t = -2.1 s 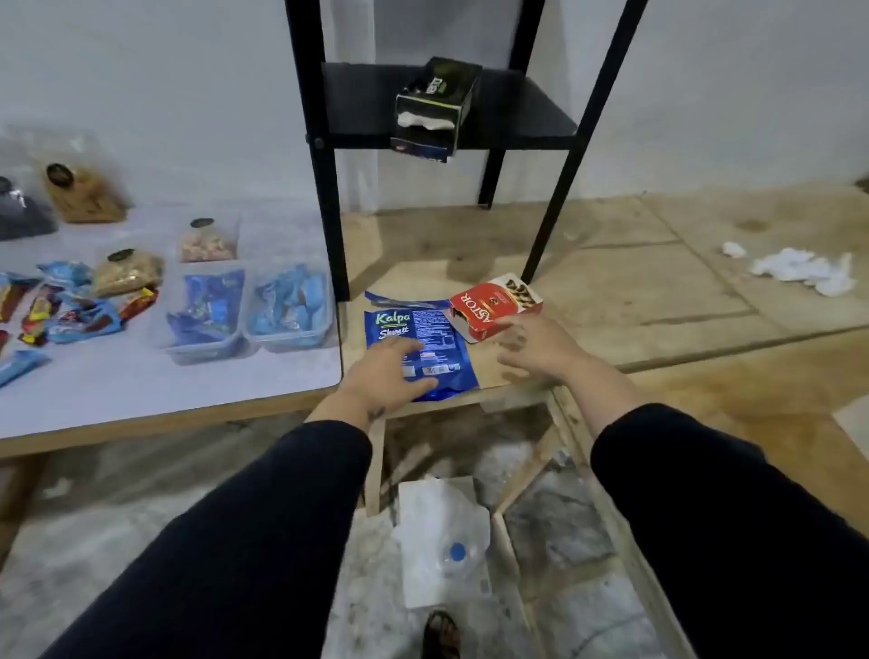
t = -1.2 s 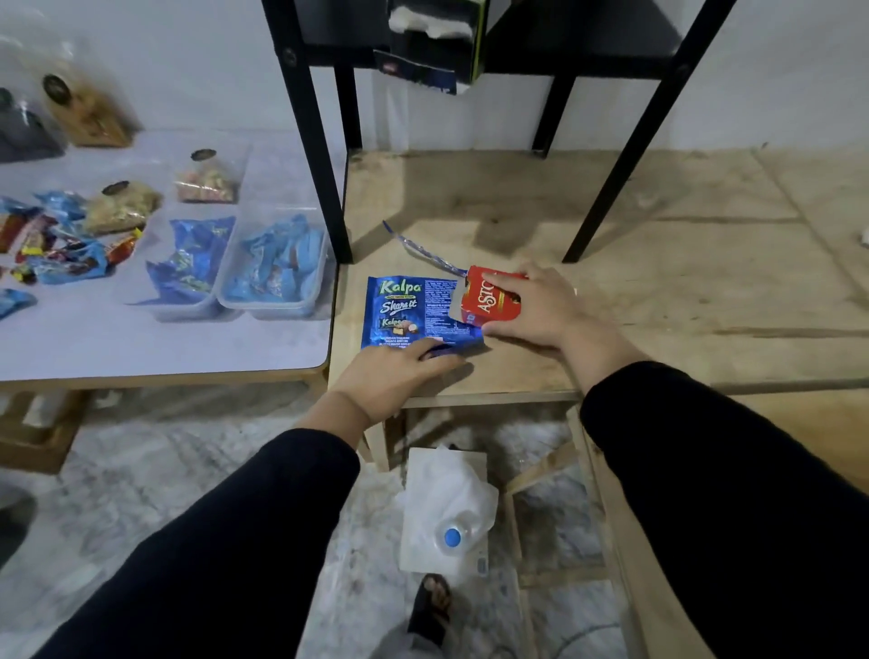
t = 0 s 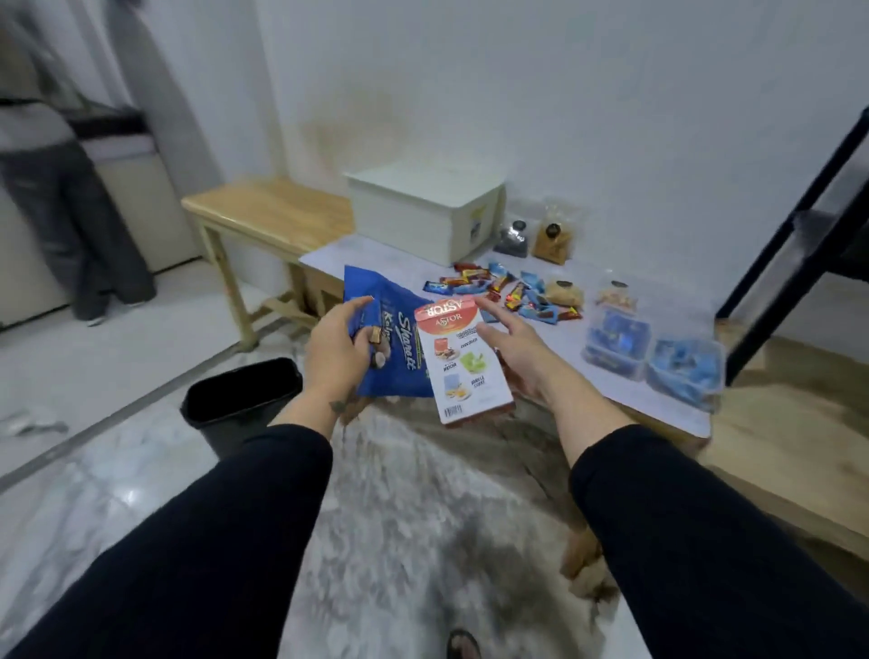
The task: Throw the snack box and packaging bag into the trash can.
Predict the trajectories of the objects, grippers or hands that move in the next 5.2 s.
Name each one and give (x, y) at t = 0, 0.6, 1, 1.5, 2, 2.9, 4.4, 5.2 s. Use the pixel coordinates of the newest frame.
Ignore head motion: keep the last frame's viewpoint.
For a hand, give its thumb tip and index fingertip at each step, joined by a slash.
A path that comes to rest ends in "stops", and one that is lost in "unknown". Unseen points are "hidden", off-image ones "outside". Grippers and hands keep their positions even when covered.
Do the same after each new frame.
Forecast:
blue Kalpa packaging bag: (387, 337) (248, 343) (228, 369) (251, 415) (262, 463) (262, 463) hidden hidden
red and white Astor snack box: (462, 359) (308, 326) (274, 330) (280, 369) (286, 428) (286, 428) hidden hidden
left hand: (365, 324)/(365, 295) (216, 301)/(208, 283) (182, 304)/(176, 293) (196, 336)/(194, 326) (225, 398)/(229, 389) (213, 277)/(223, 274) outside outside
right hand: (476, 326)/(473, 300) (294, 285)/(289, 264) (249, 283)/(242, 268) (244, 320)/(243, 308) (256, 384)/(259, 363) (239, 274)/(247, 264) outside outside

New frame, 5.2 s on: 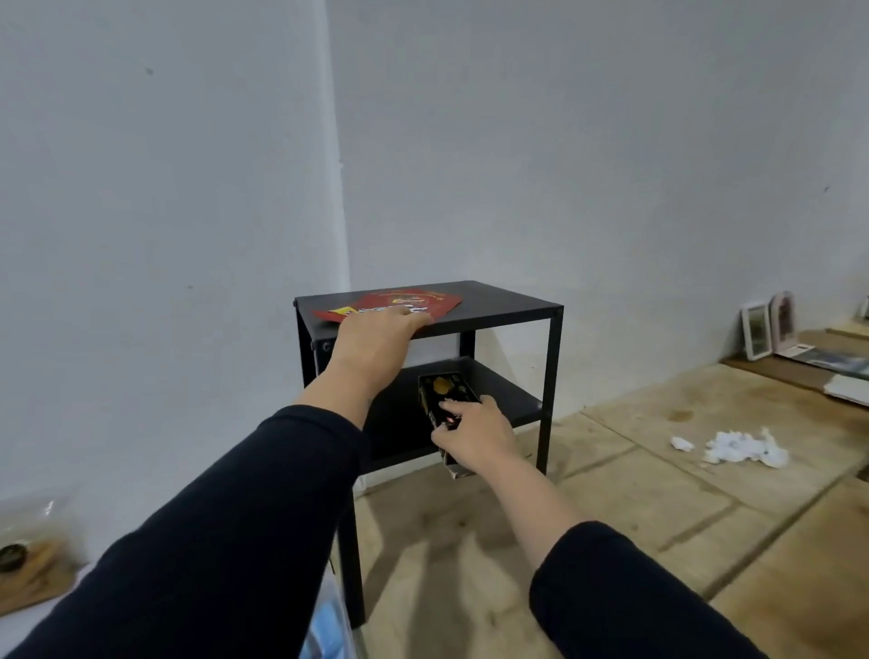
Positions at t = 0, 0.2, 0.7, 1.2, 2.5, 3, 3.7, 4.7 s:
red packaging bag: (396, 304) (393, 312) (175, 466) hidden hidden hidden hidden hidden
black snack box: (449, 408) (478, 413) (362, 531) hidden hidden hidden hidden hidden
left hand: (391, 329)/(432, 300) (385, 322)/(436, 286) (61, 402)/(102, 313) unknown
right hand: (438, 424)/(441, 397) (470, 431)/(465, 402) (365, 537)/(344, 483) unknown

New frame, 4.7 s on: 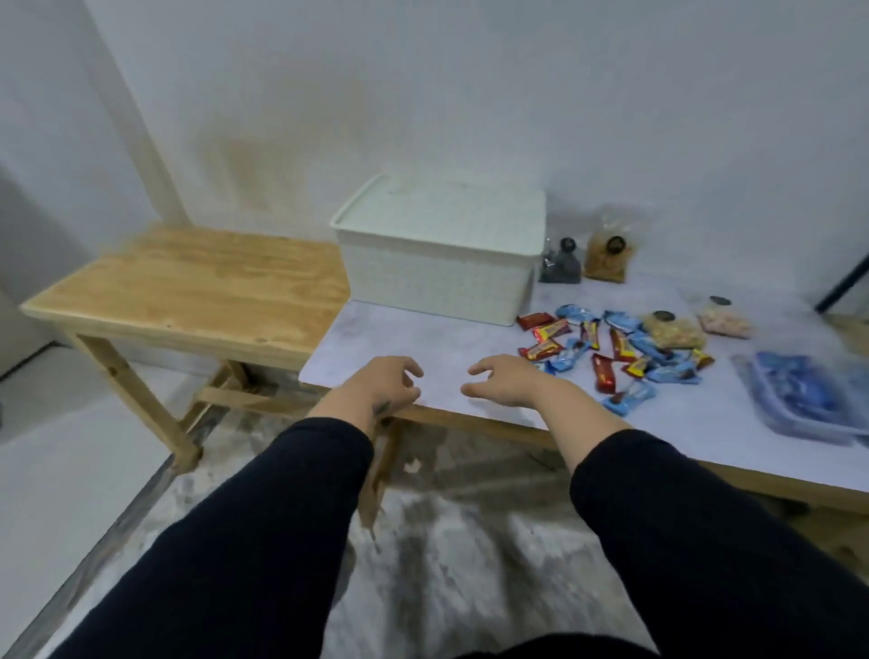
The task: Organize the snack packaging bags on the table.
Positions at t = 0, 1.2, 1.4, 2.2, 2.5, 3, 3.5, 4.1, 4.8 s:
clear pouch of dark cookies: (562, 255) (562, 255) (562, 255) (575, 249) (598, 217) (648, 226) (647, 232) (620, 253) (614, 276)
left hand: (419, 388)/(422, 374) (585, 225)/(584, 211) (571, 214)/(585, 192) (575, 201)/(585, 194) (613, 163)/(613, 163) (668, 170)/(664, 170) (661, 176)/(656, 176) (632, 204)/(628, 203) (619, 228)/(616, 228)
right hand: (457, 386)/(467, 371) (629, 231)/(620, 225) (618, 211)/(607, 203) (605, 209)/(604, 207) (633, 175)/(632, 175) (683, 170)/(683, 169) (683, 173)/(682, 173) (654, 205)/(653, 204) (633, 228)/(632, 230)

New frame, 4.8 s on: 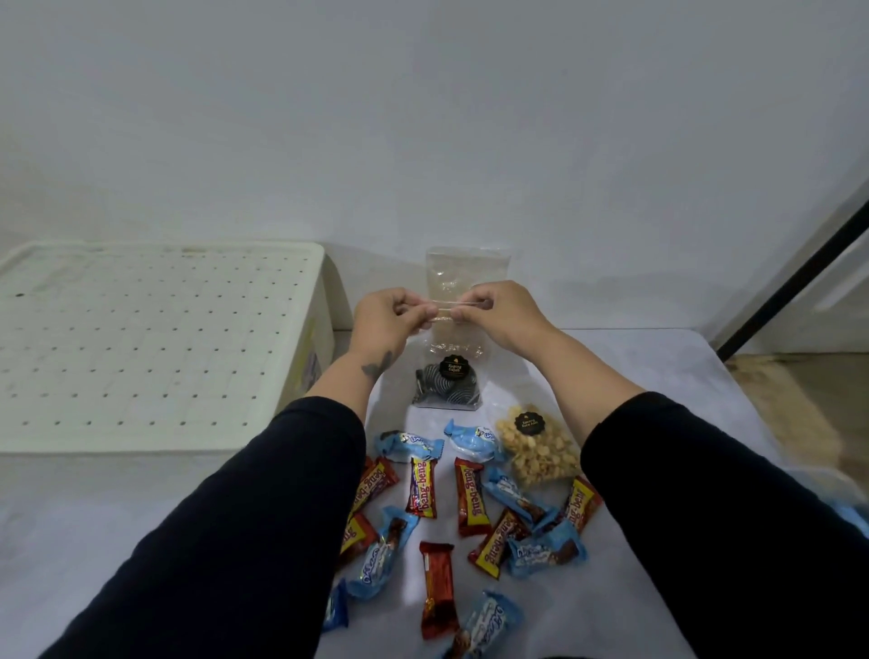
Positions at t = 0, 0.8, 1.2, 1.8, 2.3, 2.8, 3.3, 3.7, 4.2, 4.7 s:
clear pouch of dark cookies: (449, 364) (440, 365) (431, 355) (423, 356) (415, 349) (406, 332) (404, 324) (411, 308) (400, 318) (400, 318)
clear pouch of orange chips: (467, 288) (467, 288) (467, 288) (467, 288) (467, 288) (467, 288) (467, 288) (476, 298) (562, 334) (582, 331)
left hand: (432, 311)/(429, 309) (417, 306)/(416, 311) (415, 299)/(416, 298) (410, 288)/(425, 313) (403, 308)/(378, 305) (377, 305)/(370, 279) (392, 296)/(366, 264) (416, 301)/(396, 277) (507, 278)/(485, 297) (518, 297)/(510, 283)
right hand: (451, 311)/(451, 312) (427, 299)/(434, 304) (447, 285)/(455, 309) (438, 295)/(435, 307) (427, 290)/(424, 301) (443, 303)/(443, 283) (476, 290)/(507, 283) (523, 296)/(513, 282) (551, 314)/(549, 307) (569, 294)/(565, 299)

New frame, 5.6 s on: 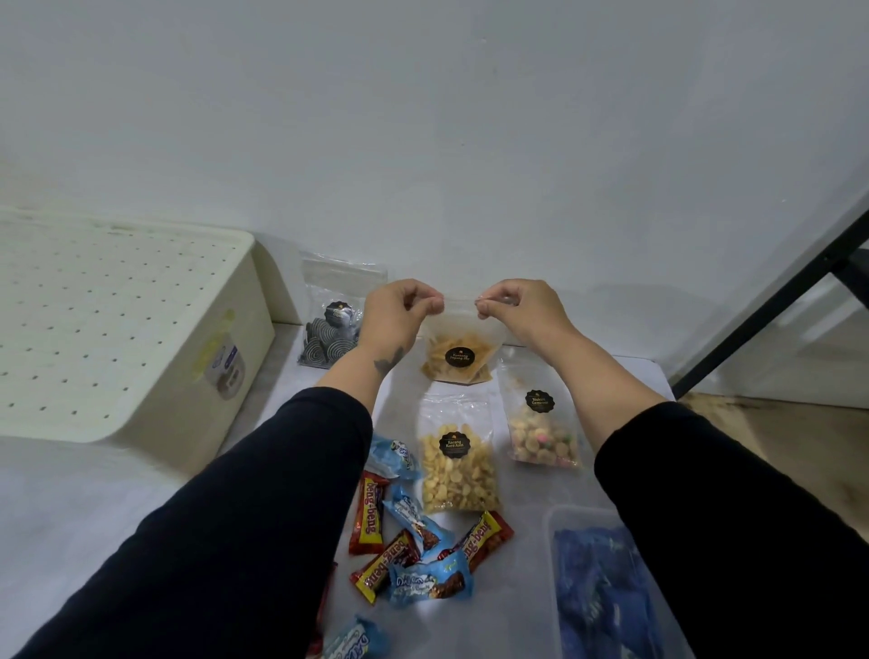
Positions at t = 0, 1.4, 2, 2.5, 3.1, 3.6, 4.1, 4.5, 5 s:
clear pouch of orange chips: (460, 349) (438, 344) (433, 340) (429, 350) (429, 337) (424, 318) stops
clear pouch of pale yellow snacks: (458, 458) (458, 458) (458, 458) (458, 458) (458, 458) (458, 458) (458, 458) (458, 458) (460, 432)
left hand: (439, 303)/(441, 300) (407, 293)/(416, 295) (409, 282)/(411, 277) (417, 298)/(427, 313) (403, 311)/(404, 306) (402, 298)/(401, 274) (409, 360)/(404, 340) (430, 412)/(425, 388) (433, 371)/(439, 357)
right hand: (478, 306)/(477, 308) (427, 286)/(429, 293) (454, 296)/(450, 303) (444, 302)/(436, 311) (446, 279)/(441, 287) (452, 315)/(462, 304) (473, 374)/(481, 361) (481, 400)/(496, 378) (503, 376)/(497, 363)

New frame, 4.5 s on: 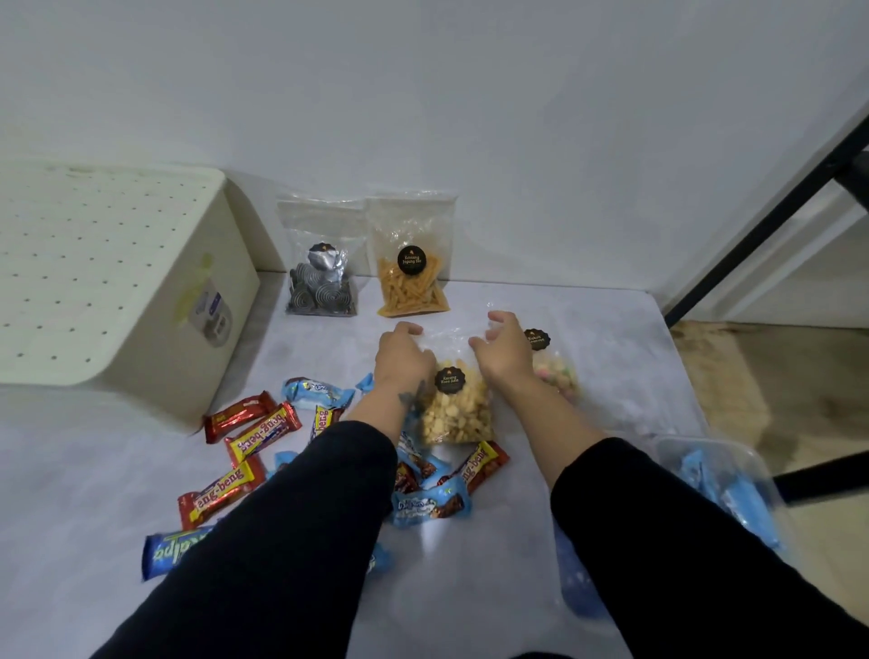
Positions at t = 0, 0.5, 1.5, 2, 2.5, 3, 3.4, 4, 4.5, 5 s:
clear pouch of pale yellow snacks: (455, 393) (457, 372) (459, 362) (457, 363) (457, 363) (455, 363) (452, 362) (446, 360) (448, 351) (442, 354)
left hand: (423, 351)/(417, 329) (424, 307)/(429, 293) (462, 304)/(463, 302) (450, 306)/(451, 304) (434, 306)/(435, 303) (422, 309)/(423, 308) (417, 305)/(422, 306) (409, 299)/(415, 303) (428, 270)/(425, 301) (425, 284)/(431, 305)
right hand: (474, 337)/(489, 315) (496, 308)/(489, 296) (486, 313)/(487, 311) (468, 310)/(469, 314) (463, 304)/(460, 308) (448, 298)/(446, 305) (433, 296)/(435, 302) (423, 296)/(428, 306) (455, 297)/(453, 312) (454, 293)/(453, 313)

